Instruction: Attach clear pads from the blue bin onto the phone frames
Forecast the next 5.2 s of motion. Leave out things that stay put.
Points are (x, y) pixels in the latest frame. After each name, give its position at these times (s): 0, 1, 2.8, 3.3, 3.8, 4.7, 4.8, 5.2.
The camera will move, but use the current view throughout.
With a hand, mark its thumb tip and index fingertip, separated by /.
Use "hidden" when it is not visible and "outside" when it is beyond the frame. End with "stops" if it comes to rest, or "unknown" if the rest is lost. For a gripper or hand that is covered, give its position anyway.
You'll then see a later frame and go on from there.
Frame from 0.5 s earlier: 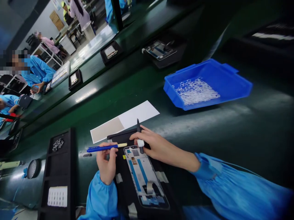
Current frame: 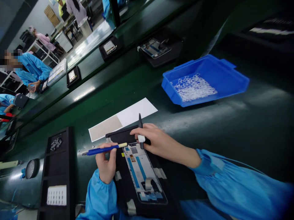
blue pen-shaped tool with a cream tip: (107, 149) (120, 144) hidden hidden (130, 151) (128, 131) stops
black tweezers with a white wrap: (141, 134) (141, 135) hidden hidden hidden (127, 106) (127, 106) (130, 104)
left hand: (113, 147)/(111, 147) (126, 144)/(125, 143) unknown

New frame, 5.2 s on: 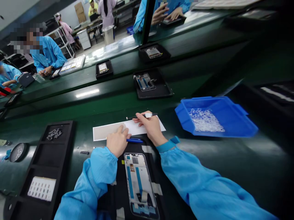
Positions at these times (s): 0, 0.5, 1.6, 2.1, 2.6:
blue pen-shaped tool with a cream tip: (131, 141) (131, 146) (132, 145) (139, 148) (137, 147)
black tweezers with a white wrap: (144, 116) (163, 154) (161, 156) (162, 158) (163, 160)
left hand: (128, 134)/(128, 130) (134, 145)/(135, 150) (134, 150)/(132, 154) (137, 156)/(135, 154) (137, 155)/(134, 154)
right hand: (135, 112)/(139, 116) (150, 148)/(152, 157) (148, 150)/(150, 159) unknown

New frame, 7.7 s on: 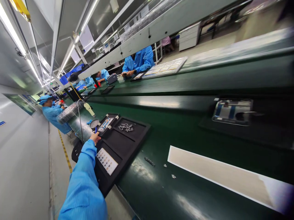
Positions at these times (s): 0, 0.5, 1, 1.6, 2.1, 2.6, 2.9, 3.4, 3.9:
blue pen-shaped tool with a cream tip: (96, 130) (92, 131) (121, 117) (206, 119) (229, 126) hidden outside outside (169, 171)
black tray with a phone frame: (243, 119) (243, 119) (243, 119) (241, 107) (273, 116) hidden outside outside outside
left hand: (99, 131)/(99, 133) (98, 132)/(97, 134) (124, 120)/(122, 115) (198, 117)/(201, 116) (221, 125)/(217, 121) outside outside outside (171, 173)/(172, 168)

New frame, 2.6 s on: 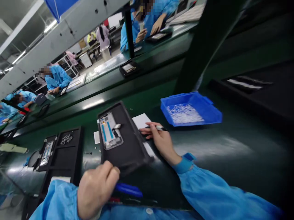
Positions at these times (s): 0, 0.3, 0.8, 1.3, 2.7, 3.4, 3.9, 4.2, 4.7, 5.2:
blue pen-shaped tool with a cream tip: (123, 188) (152, 219) (142, 198) (99, 152) (112, 141) (103, 148) (106, 147) (107, 148) (110, 143) (112, 145)
black tweezers with a white wrap: (157, 128) (155, 132) (147, 135) (146, 135) (136, 142) (133, 147) (133, 146) (135, 144) (139, 140) (140, 140)
black tray with a phone frame: (122, 139) (141, 171) (141, 172) (142, 173) (139, 171) stops
left hand: (109, 171)/(116, 174) (142, 212)/(140, 203) (133, 186)/(140, 179) (100, 153)/(99, 149) (119, 142)/(120, 140) (98, 144)/(112, 151) (106, 141)/(115, 149) (108, 141)/(116, 150) (115, 140)/(114, 142) (117, 143)/(115, 145)
right hand: (150, 124)/(146, 125) (146, 126)/(145, 125) (139, 136)/(139, 129) (139, 136)/(138, 129) (125, 143)/(125, 137) (126, 144)/(122, 142) (126, 146)/(123, 140) (125, 144)/(125, 139) (128, 140)/(131, 134) (131, 139)/(132, 135)

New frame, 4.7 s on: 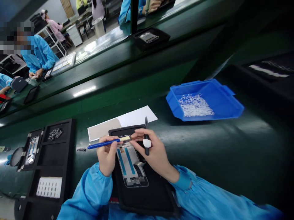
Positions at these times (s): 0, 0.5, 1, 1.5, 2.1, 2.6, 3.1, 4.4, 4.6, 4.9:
blue pen-shaped tool with a cream tip: (109, 142) (111, 145) (109, 141) (107, 142) (110, 140) (116, 142) (121, 143) (127, 153) (128, 152) (127, 155)
black tweezers with a white wrap: (147, 139) (147, 139) (173, 127) (221, 103) (136, 138) (137, 141) (137, 141) (184, 117) (192, 121) (226, 120)
blue plastic bin of clear pads: (202, 101) (202, 101) (202, 101) (196, 98) (187, 105) (187, 105) (187, 105) (187, 102) (188, 101) (203, 99)
left hand: (115, 140)/(113, 140) (118, 143)/(114, 144) (114, 139)/(110, 139) (115, 140)/(109, 138) (115, 139)/(112, 133) (120, 141)/(121, 140) (127, 142)/(127, 140) (119, 149)/(124, 143) (119, 150)/(124, 144) (118, 153)/(125, 144)
right hand: (132, 139)/(135, 132) (135, 138)/(136, 133) (161, 123)/(165, 121) (196, 100)/(200, 98) (144, 143)/(128, 137) (145, 145)/(130, 140) (145, 145)/(130, 140) (179, 116)/(171, 114) (187, 119)/(179, 117) (218, 120)/(208, 116)

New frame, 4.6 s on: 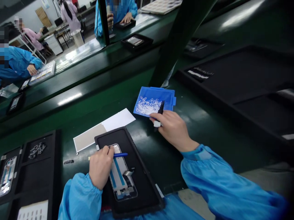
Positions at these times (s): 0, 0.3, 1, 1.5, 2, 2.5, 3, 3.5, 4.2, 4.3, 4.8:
blue pen-shaped tool with a cream tip: (115, 155) (115, 159) (111, 122) (119, 111) (154, 87) (104, 111) (105, 139) (112, 132) (112, 131) (112, 132) (101, 139)
black tweezers with a white wrap: (158, 118) (179, 115) (135, 109) (134, 110) (133, 112) (131, 114) (118, 113) (118, 113) (118, 114) (118, 114) (132, 136)
blue plastic bin of clear pads: (154, 102) (164, 99) (166, 101) stops
left hand: (106, 155)/(111, 148) (106, 158)/(111, 148) (110, 124)/(111, 120) (117, 114)/(117, 113) (148, 90)/(149, 87) (105, 114)/(106, 111) (103, 138)/(104, 137) (109, 134)/(111, 126) (109, 133)/(111, 126) (109, 133)/(111, 126) (104, 139)/(105, 139)
right hand: (155, 117)/(150, 116) (174, 115)/(168, 112) (130, 104)/(126, 105) (129, 106)/(124, 106) (131, 105)/(127, 109) (125, 113)/(122, 113) (110, 113)/(113, 115) (109, 114)/(115, 115) (109, 115)/(115, 117) (109, 115)/(114, 116) (123, 133)/(129, 137)

